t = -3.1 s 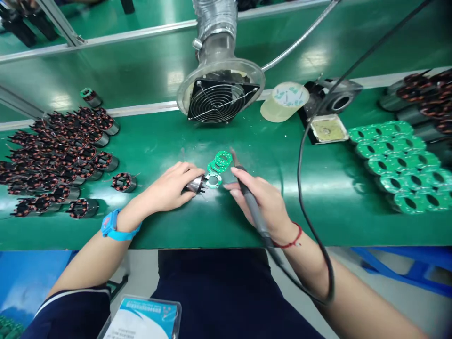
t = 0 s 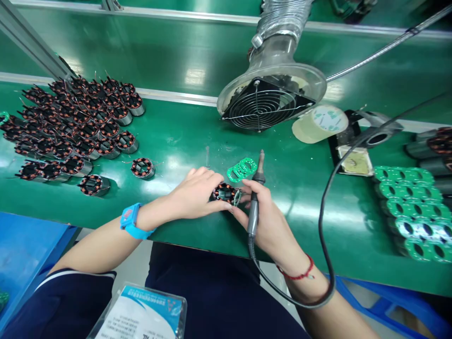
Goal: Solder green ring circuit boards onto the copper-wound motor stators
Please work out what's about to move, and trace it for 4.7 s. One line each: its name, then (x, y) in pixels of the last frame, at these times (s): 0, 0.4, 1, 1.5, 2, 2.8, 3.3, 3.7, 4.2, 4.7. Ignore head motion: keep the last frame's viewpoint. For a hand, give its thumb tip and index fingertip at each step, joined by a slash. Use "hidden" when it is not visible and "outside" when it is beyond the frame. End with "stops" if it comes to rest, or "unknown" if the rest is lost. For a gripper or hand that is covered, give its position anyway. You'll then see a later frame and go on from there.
soldering iron: (255, 202) (257, 193) (245, 197) (255, 196) (258, 201) (243, 181) (243, 196) (297, 207) (296, 209) (247, 182)
copper-wound motor stator: (223, 194) (220, 191) (221, 186) (224, 189) (226, 191) (223, 179) (220, 181) (219, 182) (219, 182) (227, 177)
green ring circuit board: (237, 197) (239, 186) (227, 186) (226, 189) (225, 189) (224, 176) (221, 178) (221, 180) (221, 180) (229, 175)
left hand: (227, 206)/(222, 190) (210, 200)/(220, 187) (218, 193)/(228, 180) (225, 196)/(236, 185) (223, 193)/(237, 184) (207, 176)/(209, 179) (216, 174)/(213, 177) (208, 173)/(206, 176) (208, 173)/(207, 176) (215, 181)/(212, 175)
right hand: (230, 207)/(241, 181) (234, 194)/(242, 169) (223, 196)/(233, 172) (233, 194)/(250, 171) (233, 197)/(250, 175) (220, 185)/(227, 163) (225, 188)/(223, 168) (257, 192)/(252, 177) (258, 193)/(255, 178) (224, 184)/(231, 160)

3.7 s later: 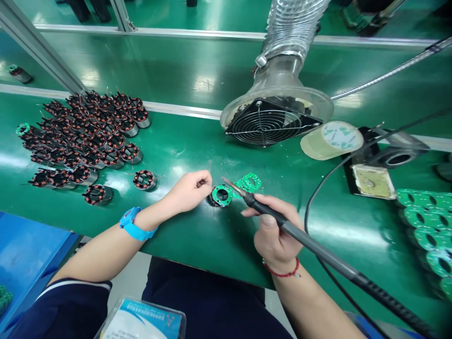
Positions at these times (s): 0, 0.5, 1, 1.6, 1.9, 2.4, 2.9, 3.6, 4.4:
soldering iron: (300, 235) (299, 237) (248, 201) (242, 220) (246, 224) (246, 222) (299, 235) (298, 236) (244, 209)
copper-wound motor stator: (220, 198) (220, 198) (228, 193) (221, 197) (219, 197) (218, 197) (218, 198) (218, 198) (225, 194)
green ring circuit board: (222, 195) (222, 195) (231, 191) (222, 196) (221, 194) (219, 195) (220, 194) (219, 195) (227, 192)
left hand: (208, 188)/(207, 191) (209, 188)/(208, 191) (215, 197)/(213, 190) (216, 190)/(216, 192) (214, 188)/(212, 191) (214, 188)/(210, 191) (208, 189)/(206, 193) (208, 189)/(205, 193) (213, 200)/(212, 196)
right hand: (258, 213)/(253, 197) (259, 215)/(256, 198) (224, 201)/(232, 177) (225, 206)/(222, 187) (231, 203)/(225, 187) (229, 204)/(223, 185) (259, 217)/(248, 206) (259, 217)/(245, 207) (226, 199)/(227, 178)

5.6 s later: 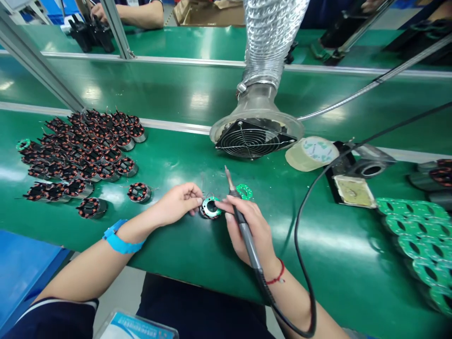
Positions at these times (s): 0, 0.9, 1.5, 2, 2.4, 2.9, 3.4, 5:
soldering iron: (244, 231) (288, 255) (281, 254) (242, 226) (276, 250) (267, 245) (232, 217) (238, 209)
copper-wound motor stator: (210, 209) (211, 210) (210, 210) (207, 210) (205, 211) (205, 212) (203, 211) (222, 200)
green ring circuit board: (211, 206) (213, 207) (212, 207) (208, 208) (207, 208) (207, 209) (205, 209) (224, 198)
left hand: (206, 202)/(201, 201) (203, 205)/(199, 208) (203, 205)/(200, 209) (200, 196)/(199, 198) (206, 196)/(202, 200) (204, 198)/(201, 202) (208, 223)/(210, 199) (209, 208)/(214, 188)
right hand: (226, 215)/(223, 199) (245, 235)/(240, 219) (242, 229)/(243, 212) (225, 216)/(228, 192) (245, 235)/(237, 220) (239, 226)/(241, 207) (212, 212)/(214, 192) (216, 206)/(229, 188)

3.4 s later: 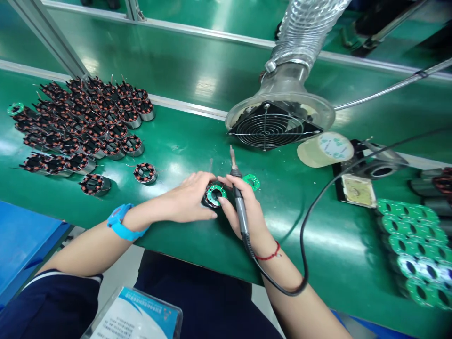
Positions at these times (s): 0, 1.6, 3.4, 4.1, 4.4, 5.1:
soldering iron: (240, 204) (247, 197) (360, 206) (263, 187) (267, 183) (286, 237)
copper-wound motor stator: (214, 196) (233, 187) (213, 85) stops
green ring circuit board: (216, 194) (236, 184) (214, 79) stops
copper-wound motor stator: (145, 174) (145, 174) (145, 174) (204, 187) (207, 186) (213, 194)
left hand: (214, 209)/(218, 185) (216, 194)/(223, 174) (140, 186)/(141, 175) (198, 200)/(202, 177) (208, 196)/(214, 178) (210, 201)/(226, 187)
right hand: (219, 198)/(224, 178) (225, 193)/(240, 176) (335, 185)/(349, 162) (243, 190)/(255, 176) (244, 184)/(260, 169) (253, 213)/(252, 198)

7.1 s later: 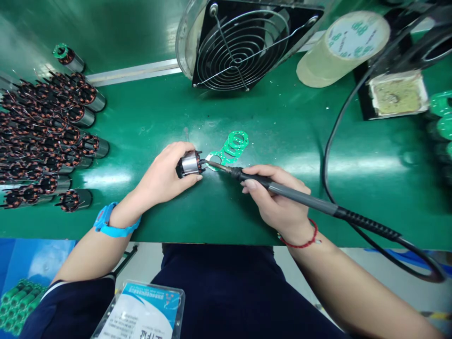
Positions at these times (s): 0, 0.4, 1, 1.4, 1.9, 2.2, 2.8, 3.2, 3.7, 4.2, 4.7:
soldering iron: (290, 192) (307, 196) (306, 199) (305, 198) (308, 202) (307, 204) (261, 183) (252, 178) (252, 177) (222, 157) (228, 173)
copper-wound motor stator: (191, 164) (190, 164) (192, 163) (193, 164) (194, 165) (194, 166) (194, 165) (201, 171) (208, 174) (207, 162) (206, 167)
green ring circuit board: (215, 160) (215, 160) (215, 160) (215, 160) (215, 160) (215, 160) (226, 159) (217, 180) (231, 173) (212, 156) (210, 164)
left hand: (197, 174)/(197, 154) (196, 174)/(197, 154) (197, 176)/(198, 153) (198, 175)/(199, 153) (199, 175)/(201, 157) (198, 176)/(202, 158) (204, 179)/(194, 154) (202, 182)/(206, 162) (190, 180)/(197, 184) (203, 170)/(210, 151) (205, 176)/(215, 156)
right hand: (244, 179)/(242, 173) (255, 180)/(251, 178) (256, 184)/(253, 181) (254, 182)/(251, 179) (257, 184)/(254, 180) (257, 184)/(254, 182) (227, 171)/(235, 149) (215, 168)/(221, 142) (221, 183)/(229, 156) (211, 165)/(199, 146) (209, 180)/(208, 154)

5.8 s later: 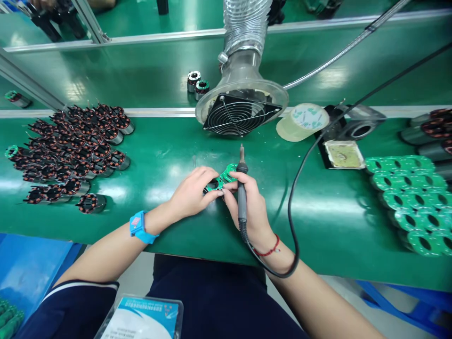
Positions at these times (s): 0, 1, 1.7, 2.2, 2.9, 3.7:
soldering iron: (242, 193) (232, 182) (228, 204) (275, 204) (273, 208) (221, 191)
copper-wound motor stator: (213, 188) (213, 184) (204, 190) stops
left hand: (224, 191)/(220, 180) (200, 188)/(199, 193) (200, 182)/(199, 186) (195, 185)/(195, 189) (192, 186)/(194, 189) (198, 183)/(198, 187)
right hand: (224, 190)/(228, 175) (211, 189)/(219, 167) (212, 195)/(203, 183) (249, 198)/(238, 192) (248, 202)/(237, 188) (207, 196)/(205, 173)

